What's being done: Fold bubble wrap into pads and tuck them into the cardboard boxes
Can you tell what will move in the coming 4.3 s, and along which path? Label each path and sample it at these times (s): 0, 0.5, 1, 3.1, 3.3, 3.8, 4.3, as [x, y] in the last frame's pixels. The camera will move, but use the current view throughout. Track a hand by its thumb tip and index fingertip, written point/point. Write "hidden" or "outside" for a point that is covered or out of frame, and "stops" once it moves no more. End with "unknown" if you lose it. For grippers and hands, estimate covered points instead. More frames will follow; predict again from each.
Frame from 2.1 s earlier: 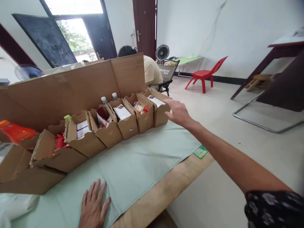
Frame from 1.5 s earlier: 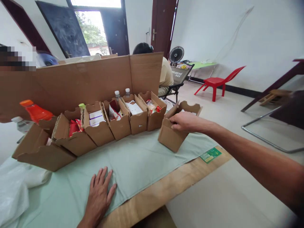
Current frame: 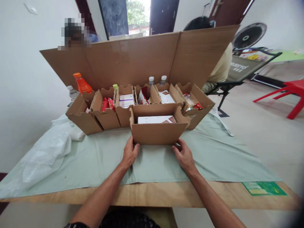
clear bubble wrap sheet: hidden hidden hidden [48, 139] [63, 146] [122, 159] [128, 171]
left hand: [137, 143]/[137, 135] [131, 130]/[128, 114] [150, 112]/[146, 114] [42, 145]/[47, 143] [78, 158]/[82, 157] [144, 173]/[145, 172] [129, 171]/[129, 162]
right hand: [172, 145]/[173, 137] [173, 145]/[174, 138] [170, 148]/[172, 135] [174, 144]/[177, 142] [173, 145]/[175, 141] stops

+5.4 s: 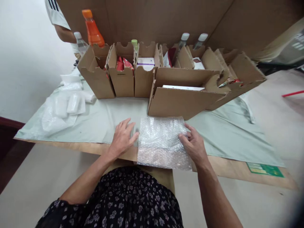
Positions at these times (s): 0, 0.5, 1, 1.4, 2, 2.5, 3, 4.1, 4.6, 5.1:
clear bubble wrap sheet: [163, 142] [174, 146] [167, 145] [153, 148] [154, 141] [147, 136] [149, 140] [150, 145] stops
left hand: [136, 132]/[136, 124] [146, 122]/[147, 116] [118, 128]/[116, 118] [120, 133]/[118, 122] [133, 133]/[134, 128] [129, 124]/[130, 124] [129, 126]/[131, 124] [129, 130]/[134, 133] [126, 133]/[134, 135] [126, 135]/[134, 135]
right hand: [178, 133]/[181, 124] [196, 137]/[192, 132] [187, 137]/[187, 134] [173, 142]/[171, 139] [174, 134]/[173, 132] [165, 128]/[164, 128] [167, 131]/[166, 130] [169, 133]/[164, 134] [171, 135]/[163, 134] [171, 134]/[163, 132]

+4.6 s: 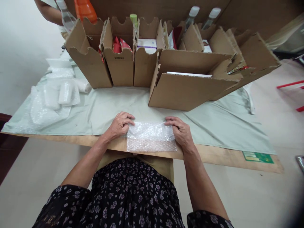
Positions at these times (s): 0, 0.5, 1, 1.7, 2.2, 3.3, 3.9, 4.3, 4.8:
clear bubble wrap sheet: [152, 136] [152, 137] [152, 137] [152, 137] [152, 137] [151, 137] [151, 137] [149, 137] [142, 128]
left hand: [126, 125]/[134, 126] [126, 127]/[134, 127] [126, 126]/[134, 126] [126, 125]/[134, 125] [127, 125]/[134, 126] [135, 124]/[137, 120] [133, 125]/[133, 125] [133, 125]/[133, 125] [137, 103]/[145, 99]
right hand: [173, 126]/[164, 125] [173, 125]/[165, 124] [173, 124]/[166, 124] [173, 124]/[167, 124] [173, 124]/[167, 122] [171, 122]/[166, 121] [173, 121]/[167, 120] [163, 123]/[163, 121] [159, 137]/[157, 126]

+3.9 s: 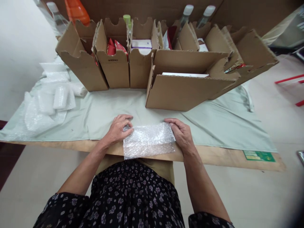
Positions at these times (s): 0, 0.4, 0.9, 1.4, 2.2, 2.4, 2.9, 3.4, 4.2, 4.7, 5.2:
clear bubble wrap sheet: [149, 140] [147, 140] [140, 131] [137, 126] stops
left hand: [131, 128]/[131, 128] [130, 128]/[130, 128] [134, 105]/[141, 101] [142, 140]/[144, 139] [141, 144]/[144, 139] [141, 147]/[144, 142] [137, 135]/[140, 134] [136, 136]/[141, 132] [134, 138]/[137, 136] [134, 135]/[136, 136] [142, 133]/[142, 126]
right hand: [171, 123]/[165, 121] [161, 125]/[161, 122] [157, 140]/[155, 129] [154, 147]/[148, 140] [151, 138]/[147, 138] [151, 138]/[148, 137] [154, 138]/[153, 133] [148, 139]/[144, 133] [147, 134]/[145, 131] [147, 135]/[144, 129] [147, 136]/[143, 131]

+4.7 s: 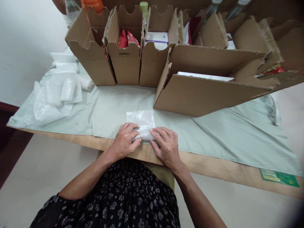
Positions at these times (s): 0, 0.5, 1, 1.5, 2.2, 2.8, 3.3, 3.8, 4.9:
clear bubble wrap sheet: [142, 126] [142, 126] [142, 129] [141, 133] [143, 134] [141, 132] [141, 134] [146, 139] [177, 150]
left hand: [138, 137]/[140, 138] [146, 136]/[147, 129] [138, 131]/[141, 129] [137, 136]/[139, 133] [140, 135]/[143, 133] [138, 125]/[138, 124] [138, 134]/[137, 129] [143, 135]/[144, 134] [152, 143]/[152, 142]
right hand: [152, 138]/[149, 131] [152, 139]/[148, 134] [153, 136]/[152, 130] [147, 138]/[144, 134] [147, 140]/[141, 133] [144, 132]/[144, 123] [143, 138]/[141, 133] [151, 140]/[150, 128] [189, 154]/[188, 144]

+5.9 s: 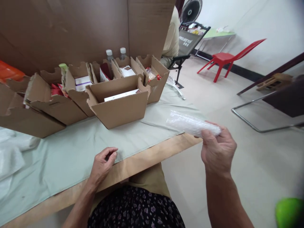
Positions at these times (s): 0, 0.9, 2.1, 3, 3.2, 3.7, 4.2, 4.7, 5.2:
open cardboard box holding a white carton: [120, 102] [120, 102] [120, 102] [120, 102] [120, 102] [120, 102] [112, 121] [153, 106] hidden
clear bubble wrap sheet: [192, 121] [122, 72] hidden [98, 105] [99, 106] [99, 104] [85, 131] [128, 115] hidden
left hand: [116, 151]/[117, 151] [99, 111]/[104, 106] [98, 110]/[103, 102] [98, 111]/[103, 103] [98, 112]/[104, 104] [99, 121]/[85, 106] [99, 144]/[86, 132] [140, 139]/[123, 119] [188, 146]/[194, 124]

